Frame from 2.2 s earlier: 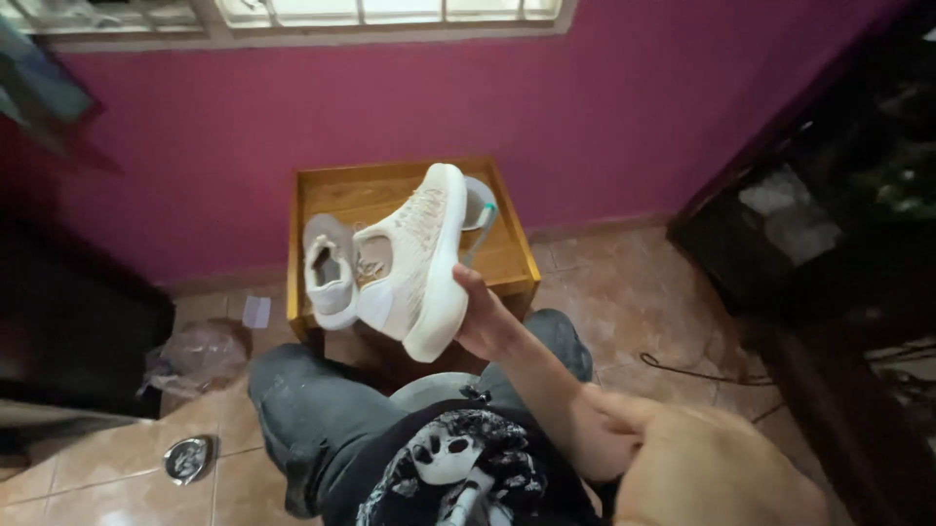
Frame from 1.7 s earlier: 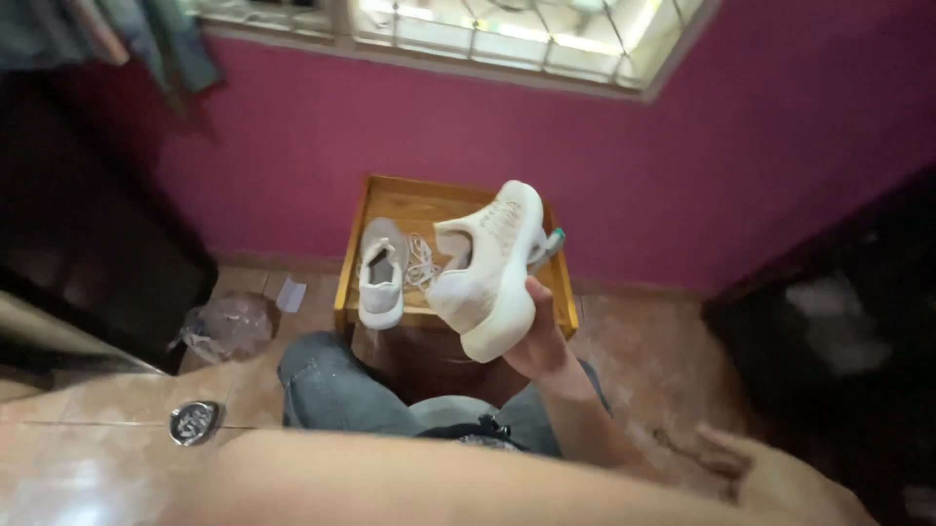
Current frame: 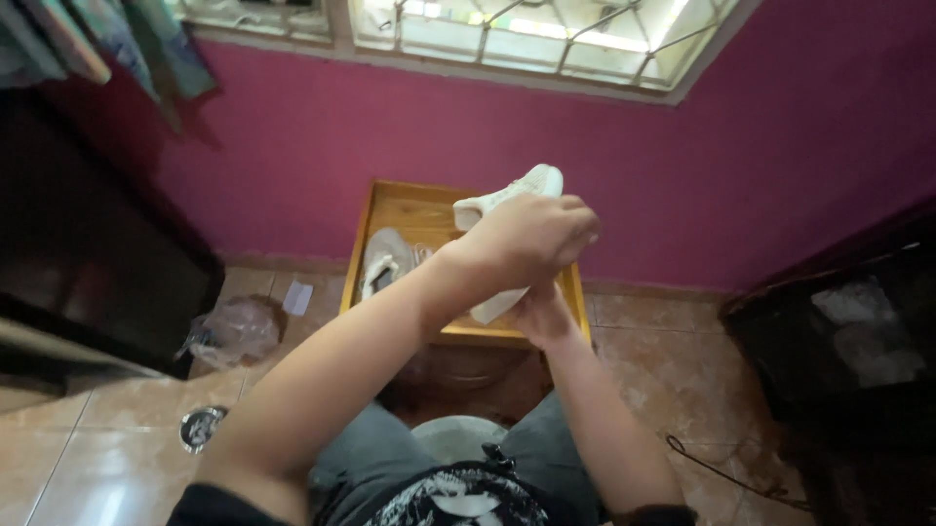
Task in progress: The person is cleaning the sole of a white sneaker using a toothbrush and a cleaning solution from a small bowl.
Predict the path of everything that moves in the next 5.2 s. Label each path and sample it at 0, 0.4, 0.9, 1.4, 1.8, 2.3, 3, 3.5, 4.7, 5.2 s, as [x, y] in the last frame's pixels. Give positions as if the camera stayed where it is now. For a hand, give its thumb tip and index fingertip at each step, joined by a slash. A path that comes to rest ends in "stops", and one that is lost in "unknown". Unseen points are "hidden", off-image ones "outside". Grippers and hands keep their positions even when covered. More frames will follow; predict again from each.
white knit sneaker: [509, 219] [527, 236] [489, 278] [466, 279] [443, 271] [449, 274] [443, 250] [443, 247] [436, 273] [450, 270]
teal-headed toothbrush: hidden [579, 246] [561, 275] [584, 234] [541, 262] [561, 236] [556, 220] [500, 269] [527, 268] [535, 268]
left hand: [591, 239]/[584, 236] [567, 313]/[569, 234] [493, 375]/[382, 289] [419, 371]/[361, 301] [398, 358]/[343, 298] [418, 364]/[345, 298] [447, 339]/[332, 267] [447, 331]/[344, 256] [433, 345]/[353, 284] [449, 339]/[370, 280]
right hand: [546, 242]/[507, 238] [559, 240]/[514, 227] [480, 339]/[504, 290] [585, 261]/[577, 272] [549, 274]/[555, 279] [574, 255]/[569, 263] [580, 239]/[570, 248] [536, 276]/[529, 279] [540, 286]/[536, 296] [546, 286]/[543, 297]

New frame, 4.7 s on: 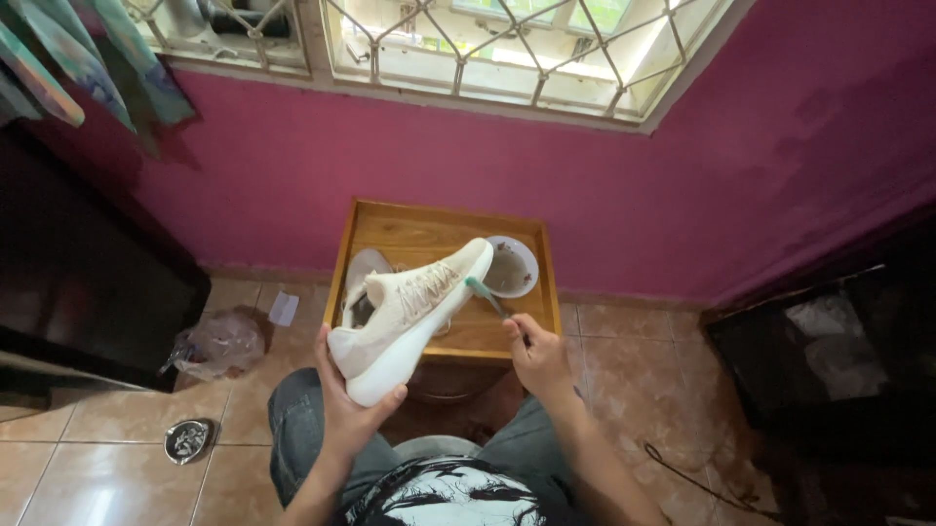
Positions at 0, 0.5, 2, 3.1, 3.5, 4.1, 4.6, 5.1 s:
white knit sneaker: [407, 316] [420, 311] [417, 330] [418, 299] [427, 296] [419, 289] [412, 291] [417, 298]
teal-headed toothbrush: [497, 305] [507, 303] [505, 310] [495, 309] [493, 304] [479, 297] [453, 330] [492, 297]
left hand: [401, 387]/[325, 327] [418, 379]/[343, 321] [412, 401]/[341, 346] [422, 374]/[334, 312] [431, 370]/[342, 305] [406, 365]/[330, 310] [409, 370]/[327, 318] [426, 385]/[310, 314]
right hand: [508, 325]/[506, 331] [516, 322]/[514, 330] [514, 333]/[511, 337] [502, 331]/[502, 332] [501, 339]/[498, 337] [491, 329]/[485, 333] [476, 340]/[475, 339] [509, 325]/[514, 329]

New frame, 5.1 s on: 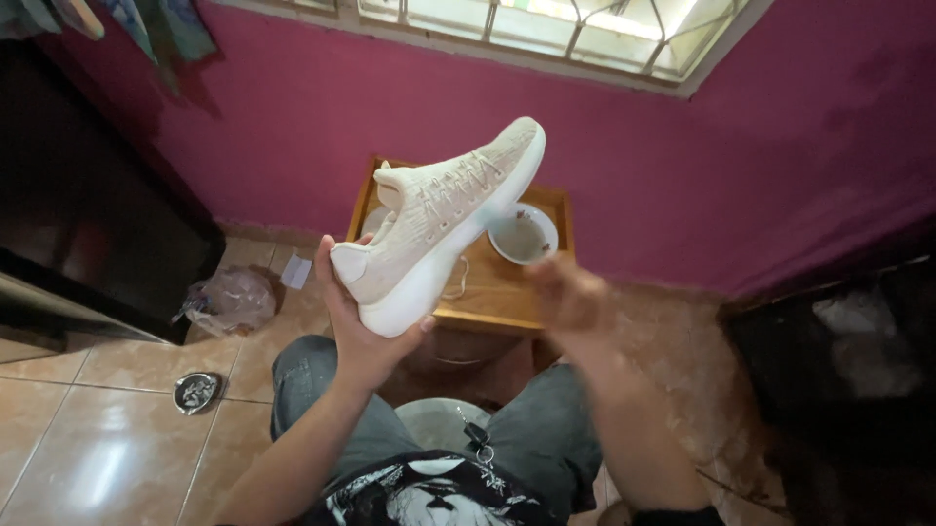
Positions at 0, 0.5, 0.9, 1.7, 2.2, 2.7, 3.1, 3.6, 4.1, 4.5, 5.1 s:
white knit sneaker: [436, 225] [445, 220] [449, 219] [446, 217] [451, 214] [458, 213] [452, 210] [451, 231] [441, 239] [432, 259] [441, 244]
teal-headed toothbrush: [515, 241] [487, 272] [501, 248] [508, 242] [502, 257] [480, 274] [530, 221] [534, 231] [550, 230] [581, 216] [512, 263]
left hand: [440, 319]/[322, 233] [450, 318]/[329, 224] [455, 312]/[340, 222] [445, 311]/[331, 219] [440, 308]/[330, 215] [441, 290]/[354, 219] [446, 278]/[353, 215] [452, 310]/[355, 222] [437, 323]/[343, 231] [419, 343]/[330, 242] [434, 333]/[340, 231]
right hand: [530, 271]/[535, 277] [519, 288]/[523, 292] [530, 280]/[533, 282] [525, 282]/[524, 287] [526, 279]/[526, 288] [491, 295]/[493, 299] [531, 255]/[531, 266] [542, 260]/[541, 265] [560, 260]/[560, 264] [585, 244]/[581, 250] [523, 293]/[526, 305]

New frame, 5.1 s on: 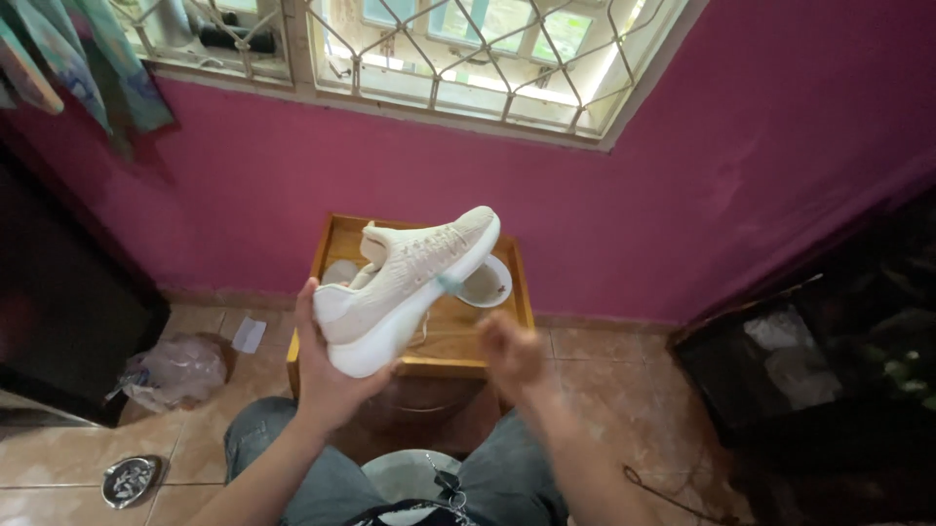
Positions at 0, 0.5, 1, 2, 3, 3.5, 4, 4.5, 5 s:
white knit sneaker: [401, 286] [414, 283] [419, 285] [420, 261] [421, 267] [423, 269] [422, 265] [421, 266] [424, 274]
teal-headed toothbrush: [468, 301] [445, 338] [462, 314] [457, 301] [449, 314] [466, 300] [441, 326] [435, 330] [467, 304]
left hand: [399, 372]/[303, 281] [420, 360]/[328, 264] [425, 355]/[330, 260] [425, 315]/[339, 251] [424, 318]/[346, 264] [427, 326]/[345, 270] [424, 317]/[347, 266] [425, 322]/[347, 269] [427, 331]/[345, 274]
right hand: [480, 328]/[484, 340] [460, 356]/[463, 362] [476, 334]/[483, 351] [466, 323]/[463, 334] [463, 335]/[460, 340] [473, 333]/[472, 341] [459, 343]/[456, 349] [460, 345]/[454, 353] [482, 329]/[480, 335]

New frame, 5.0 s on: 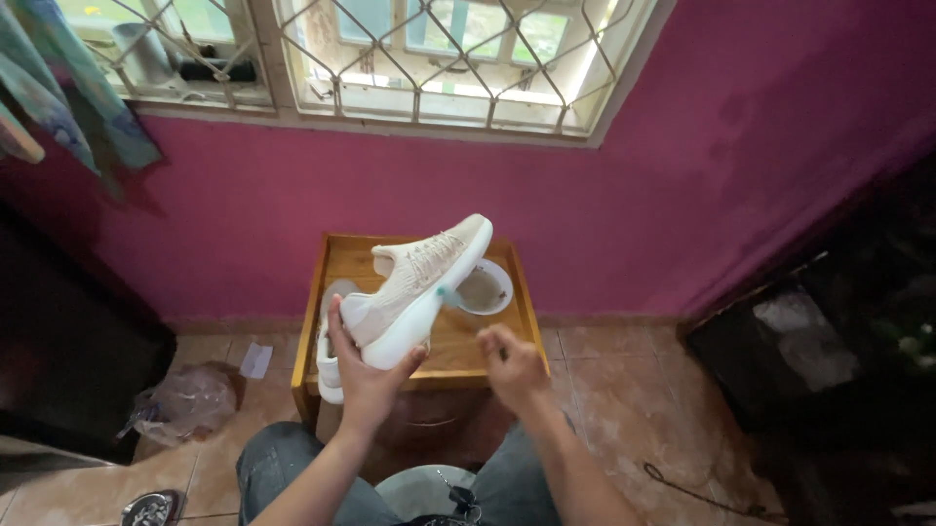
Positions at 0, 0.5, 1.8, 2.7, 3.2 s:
white knit sneaker: [414, 289] [417, 301] [425, 273] [389, 272] [366, 275]
teal-headed toothbrush: [462, 314] [478, 330] [473, 309] [435, 298] [415, 306]
left hand: [422, 346]/[335, 296] [420, 362]/[339, 310] [433, 348]/[333, 302] [408, 334]/[304, 298] [368, 335]/[278, 311]
right hand: [479, 338]/[478, 345] [487, 354]/[486, 361] [485, 339]/[480, 349] [452, 327]/[447, 317] [433, 338]/[429, 325]

